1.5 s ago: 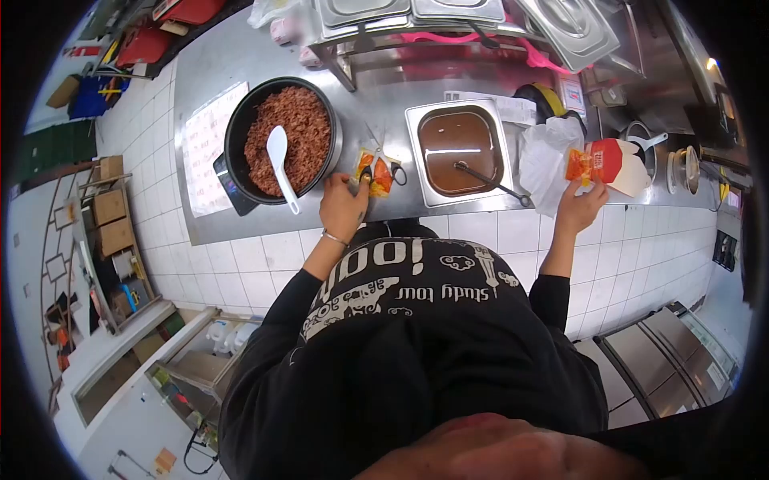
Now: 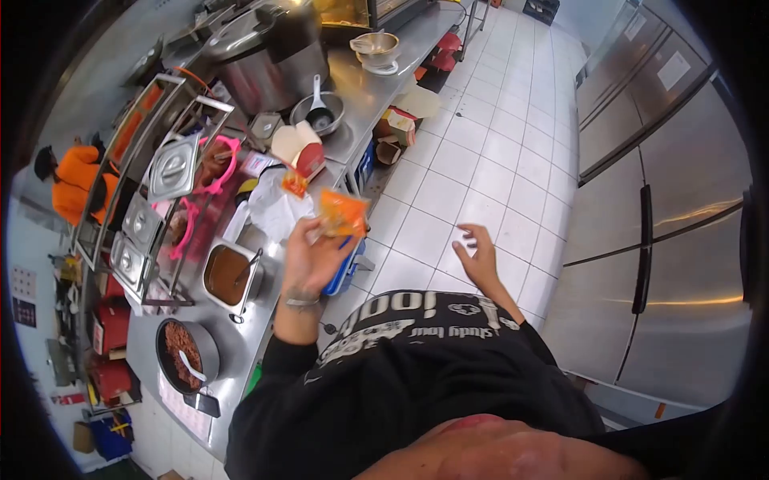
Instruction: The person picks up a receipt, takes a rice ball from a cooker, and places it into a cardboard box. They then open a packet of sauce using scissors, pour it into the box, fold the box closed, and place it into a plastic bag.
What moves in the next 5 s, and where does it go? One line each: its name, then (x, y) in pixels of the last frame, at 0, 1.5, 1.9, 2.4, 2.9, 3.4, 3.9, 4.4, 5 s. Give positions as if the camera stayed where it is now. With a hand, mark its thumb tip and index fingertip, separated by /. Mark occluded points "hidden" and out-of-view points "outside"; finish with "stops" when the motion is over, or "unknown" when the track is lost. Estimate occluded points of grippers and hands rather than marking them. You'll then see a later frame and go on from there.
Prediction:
orange and clear sauce packet: (342, 215) (515, 2) outside outside outside outside hidden hidden hidden
left hand: (316, 219)/(339, 211) outside/(514, 1) outside outside outside outside outside (492, 35)/(491, 39) (462, 23)/(460, 26)
right hand: (456, 245)/(460, 229) (552, 55)/(552, 54) (548, 68)/(549, 68) outside outside outside outside outside outside

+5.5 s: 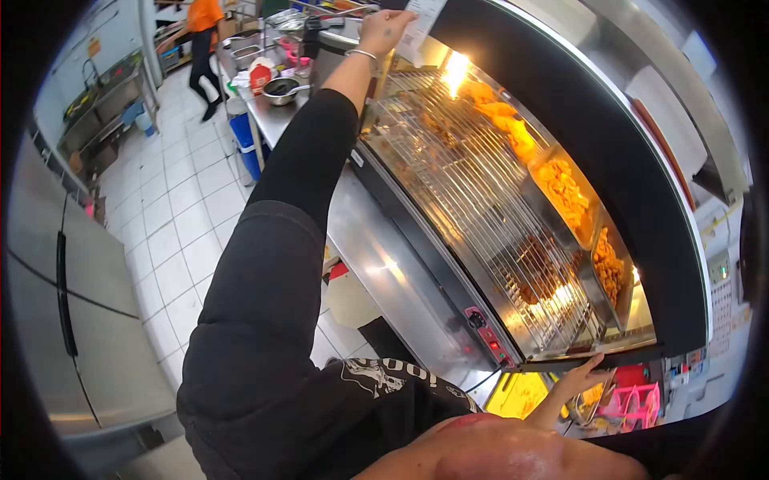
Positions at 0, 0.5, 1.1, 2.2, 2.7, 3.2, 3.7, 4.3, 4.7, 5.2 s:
white paper receipt: (419, 24) (554, 365) outside (588, 479) (583, 474) (576, 469) (573, 468) stops
left hand: (410, 17)/(395, 15) (545, 368)/(540, 364) outside (601, 467)/(597, 474) (596, 464)/(596, 461) (586, 465)/(588, 457) (582, 466)/(589, 460) (568, 478)/(576, 465) stops
right hand: (603, 354)/(614, 361) (555, 423)/(569, 407) outside (596, 479)/(595, 478) (587, 478)/(583, 475) (575, 479)/(579, 473) outside/(569, 473) (579, 458)/(578, 460) (579, 469)/(577, 469) (570, 472)/(572, 469)

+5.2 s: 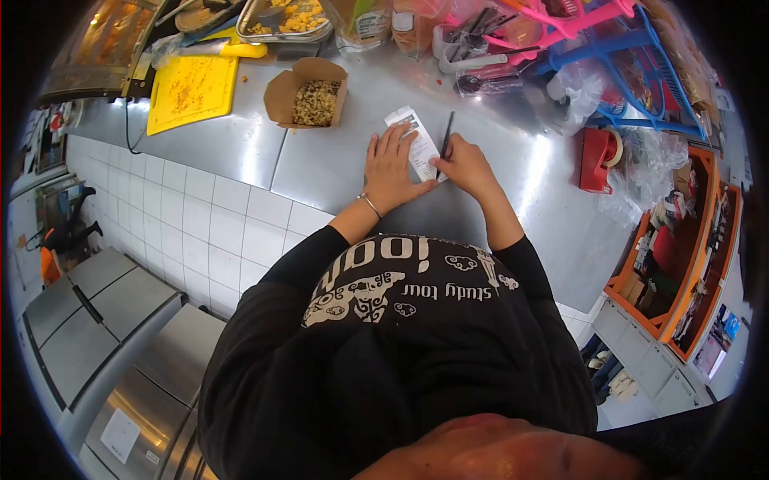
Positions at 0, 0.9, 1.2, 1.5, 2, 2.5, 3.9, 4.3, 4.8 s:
brown cardboard takeaway box: (309, 96) (308, 118) (314, 133) (311, 139) (299, 135) (300, 145) (315, 133) stops
left hand: (431, 181)/(416, 134) (273, 111)/(283, 89) (299, 123)/(308, 100) (298, 134)/(316, 104) (279, 153)/(277, 111) (292, 148)/(277, 111) (298, 142)/(313, 112) (296, 131)/(312, 107) (305, 136)/(314, 127)
right hand: (440, 161)/(451, 152) (342, 97)/(344, 113) (324, 127)/(343, 133) (318, 135)/(342, 135) (283, 139)/(299, 134) (293, 141)/(305, 129) (317, 145)/(335, 128) (324, 134)/(332, 129) (322, 136)/(326, 136)

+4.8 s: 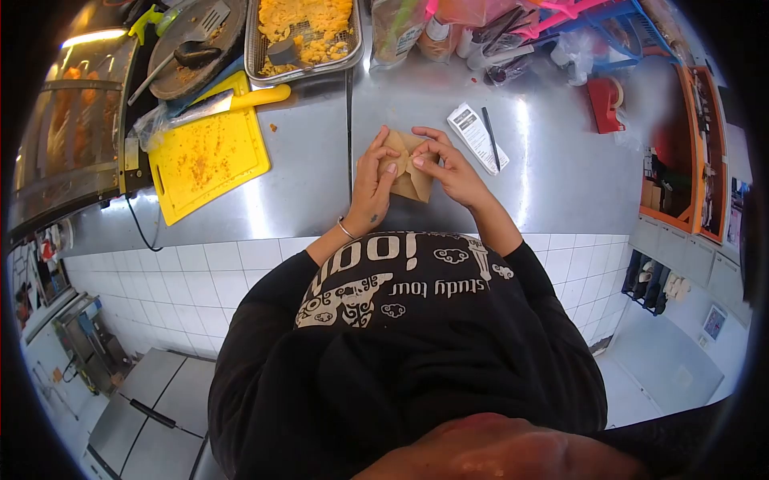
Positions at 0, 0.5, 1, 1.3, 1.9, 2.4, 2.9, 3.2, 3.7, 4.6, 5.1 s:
brown cardboard takeaway box: (406, 166) (404, 166) (406, 167) (409, 169) (404, 175) (404, 186) (406, 179) (408, 175) (406, 173) (411, 171) (416, 171)
left hand: (392, 167)/(396, 155) (396, 170)/(398, 157) (426, 191)/(406, 156) (423, 200)/(403, 153) (417, 195)/(391, 141) (415, 203)/(398, 142) (401, 182)/(395, 174) (405, 179)/(397, 174) (408, 177)/(400, 169) (407, 186)/(405, 157) (407, 188)/(386, 157)
right hand: (417, 161)/(415, 160) (414, 160)/(415, 158) (416, 157)/(416, 151) (417, 169)/(418, 148) (412, 174)/(403, 160) (417, 174)/(408, 165) (421, 181)/(413, 168) (418, 174)/(417, 165) (417, 160)/(421, 150) (425, 167)/(428, 159) (509, 157)/(515, 134)

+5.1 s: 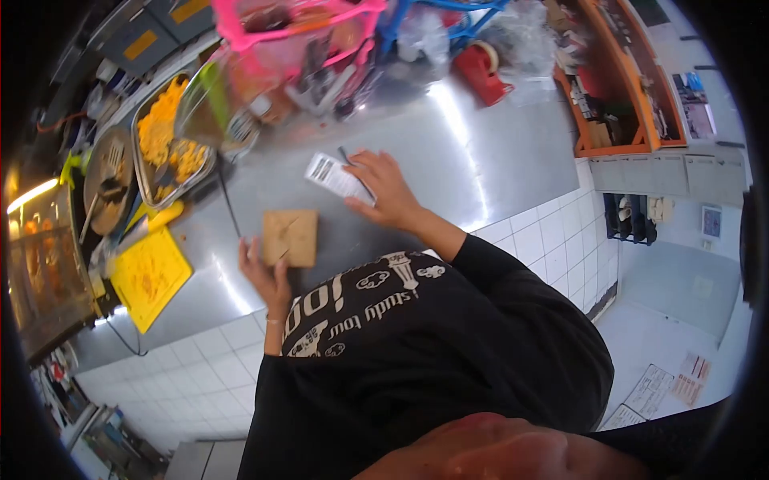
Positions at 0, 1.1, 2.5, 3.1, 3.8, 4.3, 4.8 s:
clear plastic carrier bag: hidden (528, 88) (526, 84) (524, 84) (532, 81) (559, 78) (607, 129)
left hand: (280, 260)/(254, 241) (324, 261)/(297, 264) (323, 275)/(296, 275) (321, 280)/(294, 286) unknown
right hand: (357, 193)/(355, 168) (537, 50)/(536, 42) (527, 72)/(525, 76) (525, 91)/(523, 87) (534, 89)/(532, 86) (566, 71)/(562, 64) (612, 89)/(586, 105)

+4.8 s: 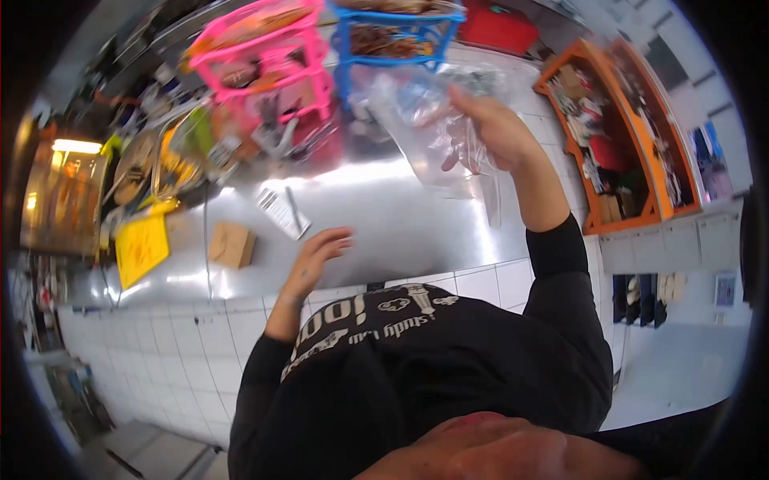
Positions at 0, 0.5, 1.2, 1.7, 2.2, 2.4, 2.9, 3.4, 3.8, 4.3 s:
clear plastic carrier bag: (435, 134) (280, 304) (267, 388) (293, 364) (283, 357) (250, 385) (251, 379) (244, 364) (221, 353) (201, 335)
left hand: (334, 241)/(343, 228) (209, 312)/(248, 292) (259, 364)/(269, 362) (272, 355)/(270, 359) (252, 383)/(252, 380) (213, 376)/(205, 382) (226, 381)/(218, 366) (232, 404)/(232, 390) (211, 380)/(187, 355) (195, 372)/(163, 350)
right hand: (455, 91)/(435, 121) (364, 220)/(337, 226) (281, 356)/(283, 336) (302, 334)/(304, 333) (313, 300)/(320, 297) (281, 370)/(282, 361) (278, 300)/(239, 279) (273, 329)/(271, 316) (258, 335)/(241, 324) (223, 258)/(214, 214)

